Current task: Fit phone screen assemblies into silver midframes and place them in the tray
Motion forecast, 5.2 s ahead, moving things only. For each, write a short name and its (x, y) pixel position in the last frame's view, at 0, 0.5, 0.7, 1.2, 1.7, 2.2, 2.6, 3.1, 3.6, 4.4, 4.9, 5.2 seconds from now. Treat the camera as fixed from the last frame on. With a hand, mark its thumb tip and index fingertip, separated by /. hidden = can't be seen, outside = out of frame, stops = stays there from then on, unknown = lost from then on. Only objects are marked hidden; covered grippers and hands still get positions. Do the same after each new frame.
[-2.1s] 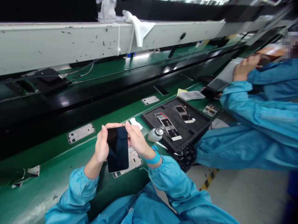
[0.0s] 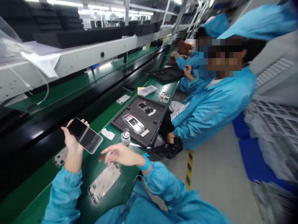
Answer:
assembled phone with black screen: (85, 136) (120, 97) (117, 99) (110, 104) (103, 109) stops
silver phone midframe: (104, 183) (104, 183) (104, 183) (104, 183) (104, 183) (104, 183) (103, 188) (87, 173) (97, 170) (83, 160) (48, 199) (55, 195)
phone screen assembly: (136, 125) (136, 125) (136, 126) (140, 123) (146, 124) (147, 123) (148, 121) (121, 136) (87, 147) (81, 141) (65, 152) (74, 153)
silver phone midframe: (123, 99) (123, 99) (123, 99) (123, 101) (75, 173) (65, 186) stops
left hand: (61, 124)/(75, 119) (112, 89)/(111, 88) unknown
right hand: (107, 156)/(104, 156) (135, 127)/(139, 124) (137, 128)/(141, 125) (139, 125)/(144, 124) (146, 126)/(151, 123) unknown

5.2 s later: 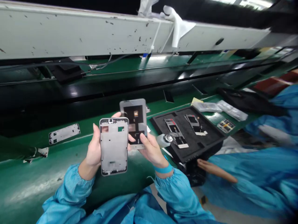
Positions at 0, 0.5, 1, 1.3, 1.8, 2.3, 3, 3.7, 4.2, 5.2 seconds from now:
silver phone midframe: (114, 146) (107, 133) (107, 131) (114, 134) (113, 136) (115, 135) (128, 163) (119, 146) (154, 145) (139, 104)
phone screen assembly: (135, 123) (131, 136) (125, 140) (120, 130) (116, 132) (116, 134) (127, 162) (119, 146) (160, 147) (139, 104)
left hand: (93, 119)/(120, 111) (91, 114)/(100, 102) (99, 123)/(105, 108) (112, 131)/(111, 113) (112, 131)/(111, 114) (106, 125)/(110, 110) (113, 133)/(132, 133) (113, 120)/(113, 114) (100, 116)/(109, 110) (132, 90)/(129, 91)
right hand: (140, 135)/(128, 136) (137, 154)/(131, 134) (129, 158)/(124, 136) (121, 151)/(120, 123) (116, 153)/(116, 124) (109, 150)/(111, 130) (137, 136)/(122, 147) (133, 151)/(125, 159) (126, 159)/(126, 163) (175, 135)/(179, 134)

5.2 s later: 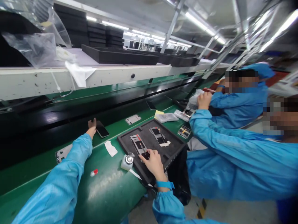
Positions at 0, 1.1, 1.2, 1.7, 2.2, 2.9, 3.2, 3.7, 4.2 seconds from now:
silver phone midframe: (101, 129) (89, 138) stops
phone screen assembly: (101, 129) (89, 138) stops
silver phone midframe: hidden (49, 176) (45, 173) (61, 201) (83, 183) (47, 181) (40, 199) (51, 181) (45, 174)
phone screen assembly: (141, 148) (126, 161) (109, 160) (96, 167) (81, 162) (53, 146) (71, 153) (92, 162) (78, 184)
left hand: (96, 116)/(94, 117) (36, 192)/(21, 164) (1, 183)/(29, 151) (35, 183)/(76, 163) (69, 200)/(85, 165) (17, 163)/(57, 142) (13, 167)/(59, 149) (9, 170)/(48, 146) (4, 174)/(28, 153)
right hand: (141, 155)/(145, 152) (124, 165)/(122, 160) (109, 165)/(109, 161) (89, 173)/(97, 161) (84, 166)/(86, 155) (89, 166)/(95, 172) (93, 166)/(93, 164) (94, 175)/(82, 167) (78, 209)/(72, 180)

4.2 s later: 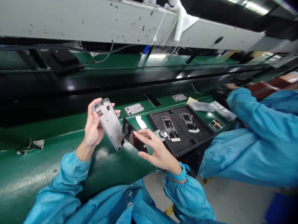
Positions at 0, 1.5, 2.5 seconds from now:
silver phone midframe: (109, 123) (109, 139) (123, 141)
phone screen assembly: (134, 137) (128, 139) (123, 141)
left hand: (96, 111)/(101, 101) (96, 151)/(97, 120) (113, 112)/(128, 119)
right hand: (137, 153)/(133, 132) (126, 174)/(130, 134) (135, 118)/(118, 128)

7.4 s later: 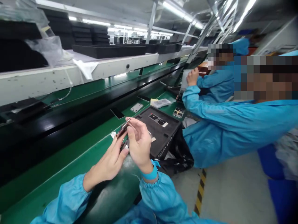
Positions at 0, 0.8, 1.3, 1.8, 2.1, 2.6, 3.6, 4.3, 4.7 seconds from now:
silver phone midframe: (124, 144) (82, 150) (78, 149) (76, 143) (74, 145) (77, 146) (89, 149) (100, 159) (104, 159)
phone screen assembly: (123, 129) (93, 127) (125, 135) (136, 135) (118, 139) (110, 147) (93, 140) (101, 159) (105, 159)
left hand: (128, 149)/(130, 131) (72, 127)/(94, 127) (55, 130)/(79, 123) (52, 131)/(70, 122) (50, 134)/(68, 123) (55, 139)/(68, 128) (80, 138)/(81, 129) (88, 134)/(105, 136) (90, 135)/(102, 136)
right hand: (128, 126)/(127, 122) (112, 147)/(111, 149) (124, 144)/(111, 143) (122, 160)/(116, 140) (107, 164)/(107, 139) (102, 170)/(100, 143) (90, 165)/(93, 138) (107, 134)/(105, 147) (104, 140)/(103, 146)

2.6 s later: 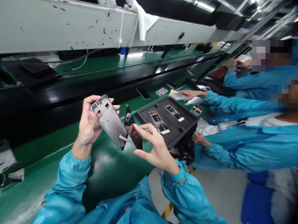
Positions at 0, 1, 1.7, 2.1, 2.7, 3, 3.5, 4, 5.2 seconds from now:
silver phone midframe: (110, 123) (113, 128) (124, 140) (128, 140) (111, 127) (112, 124) (143, 90) (144, 90) (149, 88)
phone screen assembly: (133, 129) (116, 120) (124, 140) (128, 140) (111, 127) (112, 124) (143, 90) (144, 90) (149, 88)
silver phone midframe: (162, 92) (162, 92) (162, 92) (162, 92) (162, 92) (162, 92) (162, 92) (162, 92) (184, 73)
left hand: (92, 110)/(100, 100) (114, 114)/(112, 105) (122, 112)/(134, 117) (126, 114)/(131, 117) (99, 102)/(106, 104) (92, 100)/(103, 101) (143, 68)/(146, 71) (152, 74)/(148, 73) (187, 71)/(180, 64)
right hand: (132, 152)/(131, 124) (116, 145)/(116, 118) (142, 116)/(129, 129) (139, 122)/(127, 128) (126, 140)/(129, 154) (121, 151)/(120, 155) (172, 112)/(171, 115) (174, 115)/(181, 110) (185, 109)/(184, 113)

